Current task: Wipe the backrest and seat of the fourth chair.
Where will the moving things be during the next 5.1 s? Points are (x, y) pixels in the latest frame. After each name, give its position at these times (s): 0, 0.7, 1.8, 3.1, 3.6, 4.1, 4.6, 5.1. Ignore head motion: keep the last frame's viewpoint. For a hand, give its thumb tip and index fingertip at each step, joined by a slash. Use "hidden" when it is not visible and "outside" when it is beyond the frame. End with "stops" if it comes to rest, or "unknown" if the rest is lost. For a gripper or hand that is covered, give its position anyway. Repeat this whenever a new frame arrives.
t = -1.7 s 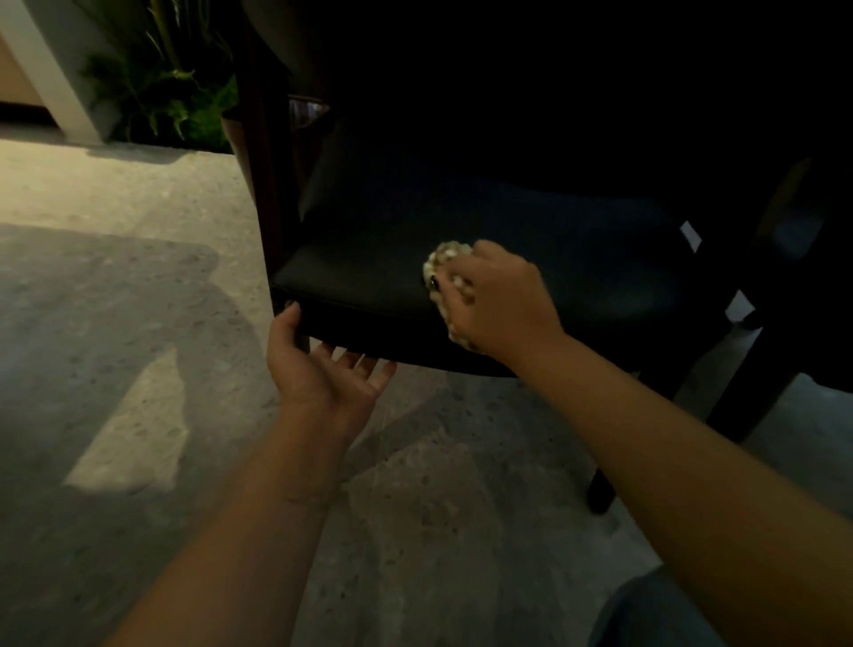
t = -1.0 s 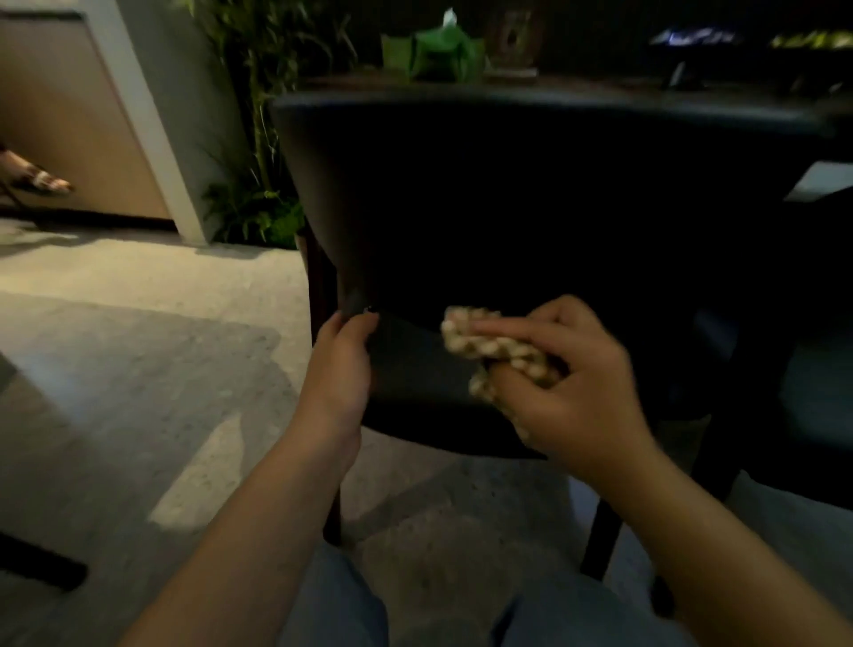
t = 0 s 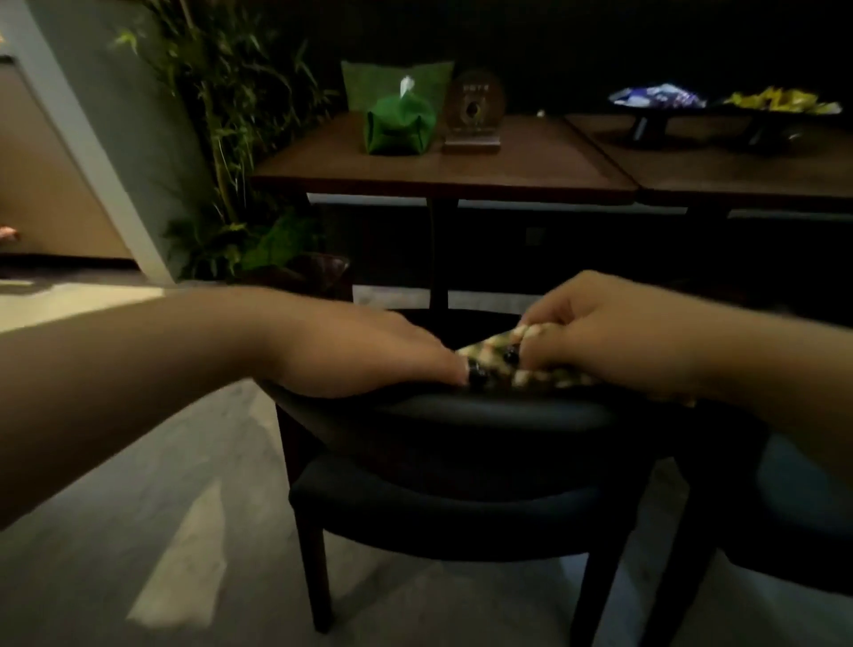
green and beige checkered cloth: (504, 362) (531, 314) (536, 330) (315, 325) (308, 341) (395, 411) (482, 452) (609, 396)
left hand: (469, 365)/(462, 388) (484, 358)/(431, 412) (424, 326)/(440, 304) (303, 281)/(283, 261) stops
right hand: (502, 351)/(505, 374) (544, 302)/(547, 330) (545, 322)/(550, 329) (309, 316)/(289, 330) (321, 346)/(308, 341) (401, 405)/(402, 425) (490, 444)/(471, 460) (605, 384)/(597, 400)

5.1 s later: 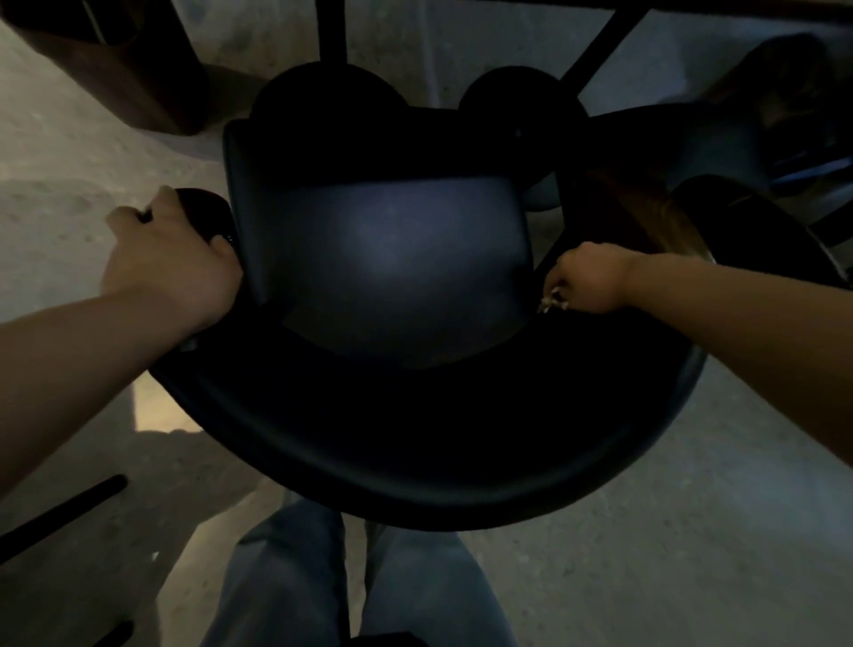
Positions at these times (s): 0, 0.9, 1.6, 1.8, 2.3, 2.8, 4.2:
green and beige checkered cloth: (553, 302) (273, 291) (256, 315) (250, 323) (458, 374) (562, 311) (546, 345)
left hand: (217, 233)/(155, 186) (213, 235)/(150, 186) (212, 234)/(151, 185) (213, 236)/(160, 190) (213, 234)/(154, 186) (212, 234)/(157, 194) (243, 260)/(149, 177)
right hand: (554, 295)/(541, 297) (271, 306)/(262, 318) (255, 330)/(229, 327) (287, 347)/(242, 328) (481, 376)/(471, 378) (577, 301)/(560, 302) (595, 376)/(557, 361)

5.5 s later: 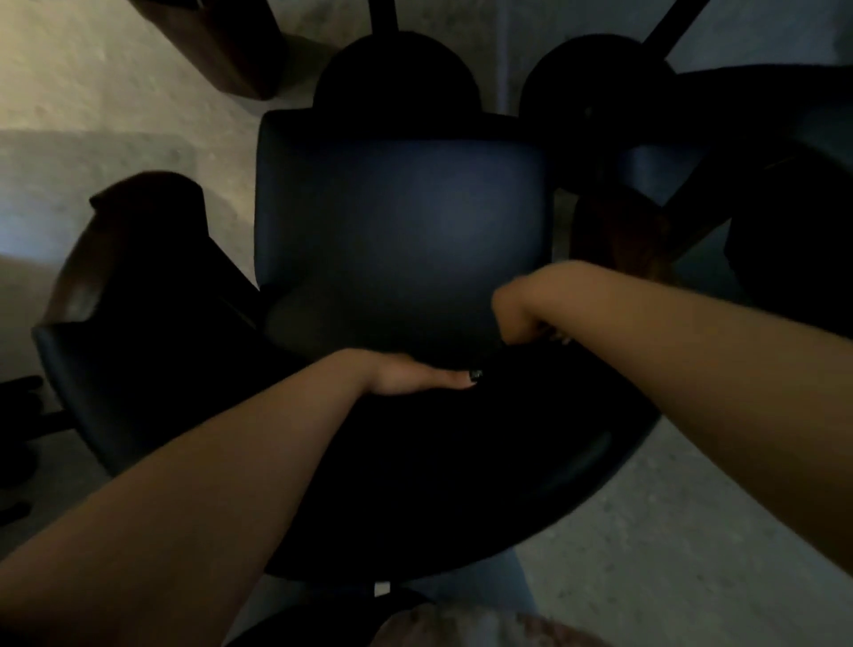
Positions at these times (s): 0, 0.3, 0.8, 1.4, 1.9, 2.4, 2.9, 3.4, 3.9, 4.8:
green and beige checkered cloth: (557, 335) (561, 419) (434, 251) (378, 183) (360, 194) (373, 131) (406, 74) (406, 257) (507, 234) (573, 291)
black padded chair with wooden arms: (400, 293) (398, 335) (396, 317) stops
left hand: (477, 377)/(466, 350) (477, 453)/(455, 457) (395, 240)/(440, 264) (363, 167)/(371, 149) (344, 157)/(356, 138) (364, 159)/(355, 109) (383, 99)/(368, 69) (375, 259)/(373, 247) (397, 273)/(394, 248) (418, 238)/(429, 187)
right hand: (512, 341)/(512, 331) (507, 412)/(513, 408) (434, 236)/(431, 212) (402, 168)/(437, 155) (394, 175)/(383, 182) (417, 124)/(411, 105) (428, 98)/(431, 75) (425, 264)/(431, 260) (514, 257)/(517, 245) (565, 286)/(562, 301)

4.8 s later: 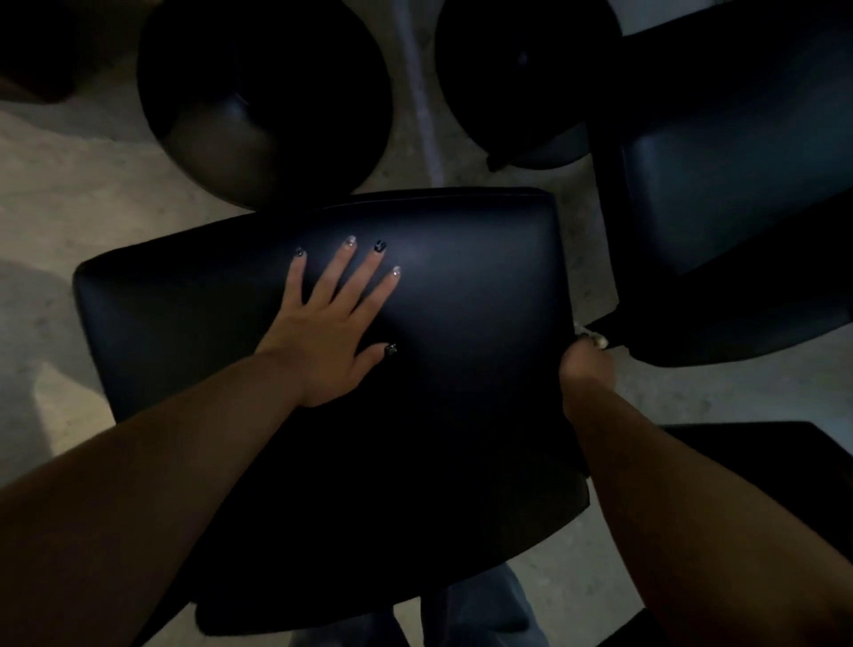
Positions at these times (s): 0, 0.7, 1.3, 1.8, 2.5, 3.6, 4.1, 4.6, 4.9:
green and beige checkered cloth: (592, 337) (471, 166) (152, 212) (111, 361) outside (120, 268) (266, 233) (429, 215) (443, 221)
left hand: (389, 342)/(386, 261) (379, 341)/(382, 253) (196, 348)/(60, 277) outside outside/(18, 342) (61, 315)/(86, 320) (159, 361)/(109, 265) (289, 387)/(254, 254) (351, 392)/(326, 254)
right hand: (584, 338)/(575, 346) (489, 157)/(497, 177) (148, 212)/(181, 214) (88, 449)/(101, 431) (34, 215)/(61, 187) (129, 313)/(131, 286) (271, 265)/(263, 231) (432, 254)/(423, 214) (443, 254)/(431, 213)

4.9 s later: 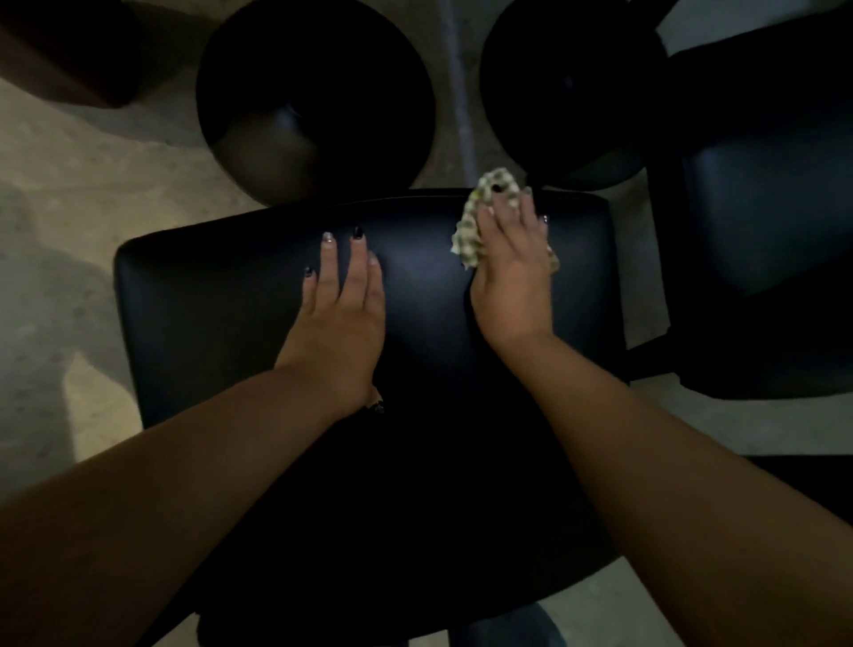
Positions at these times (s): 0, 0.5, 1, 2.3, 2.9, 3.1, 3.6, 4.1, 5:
green and beige checkered cloth: (493, 224) (561, 330) (532, 266) (290, 301) (217, 267) (170, 295) (170, 414) (219, 468) (394, 369)
left hand: (384, 399)/(371, 250) (388, 398)/(371, 248) (388, 406)/(373, 246) (175, 259)/(144, 227) (85, 215)/(138, 247) (68, 220)/(131, 244) (186, 277)/(169, 259) (212, 270)/(166, 197) (327, 411)/(357, 283)
right hand: (492, 258)/(480, 216) (554, 375)/(549, 318) (538, 303)/(522, 257) (317, 338)/(282, 308) (235, 300)/(207, 262) (182, 344)/(144, 304) (190, 452)/(167, 427) (226, 488)/(213, 469) (408, 413)/(381, 369)

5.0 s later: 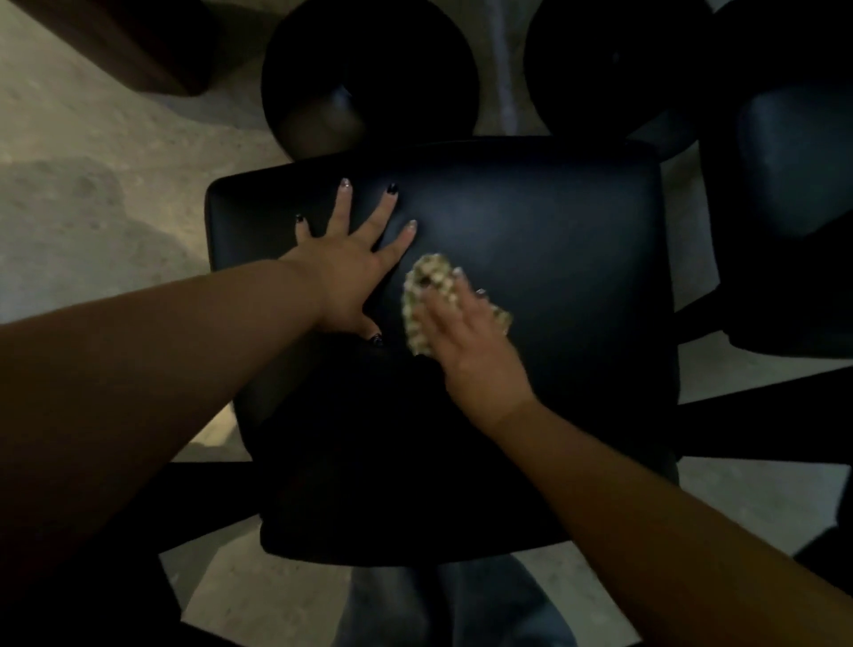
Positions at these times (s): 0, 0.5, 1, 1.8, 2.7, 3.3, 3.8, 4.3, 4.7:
green and beige checkered cloth: (441, 303) (625, 229) (640, 256) (637, 347) (613, 510) (550, 344) (559, 320) (531, 275) (534, 379)
left hand: (380, 334)/(411, 218) (408, 320)/(483, 220) (416, 318)/(487, 219) (414, 319)/(491, 217) (412, 310)/(490, 225) (410, 320)/(488, 226) (413, 322)/(486, 225) (411, 320)/(491, 229) (411, 324)/(492, 233)
right hand: (454, 343)/(429, 303) (602, 266)/(629, 206) (620, 288)/(641, 240) (600, 370)/(657, 328) (585, 499)/(620, 507) (512, 352)/(547, 326) (525, 337)/(549, 306) (497, 288)/(517, 258) unknown

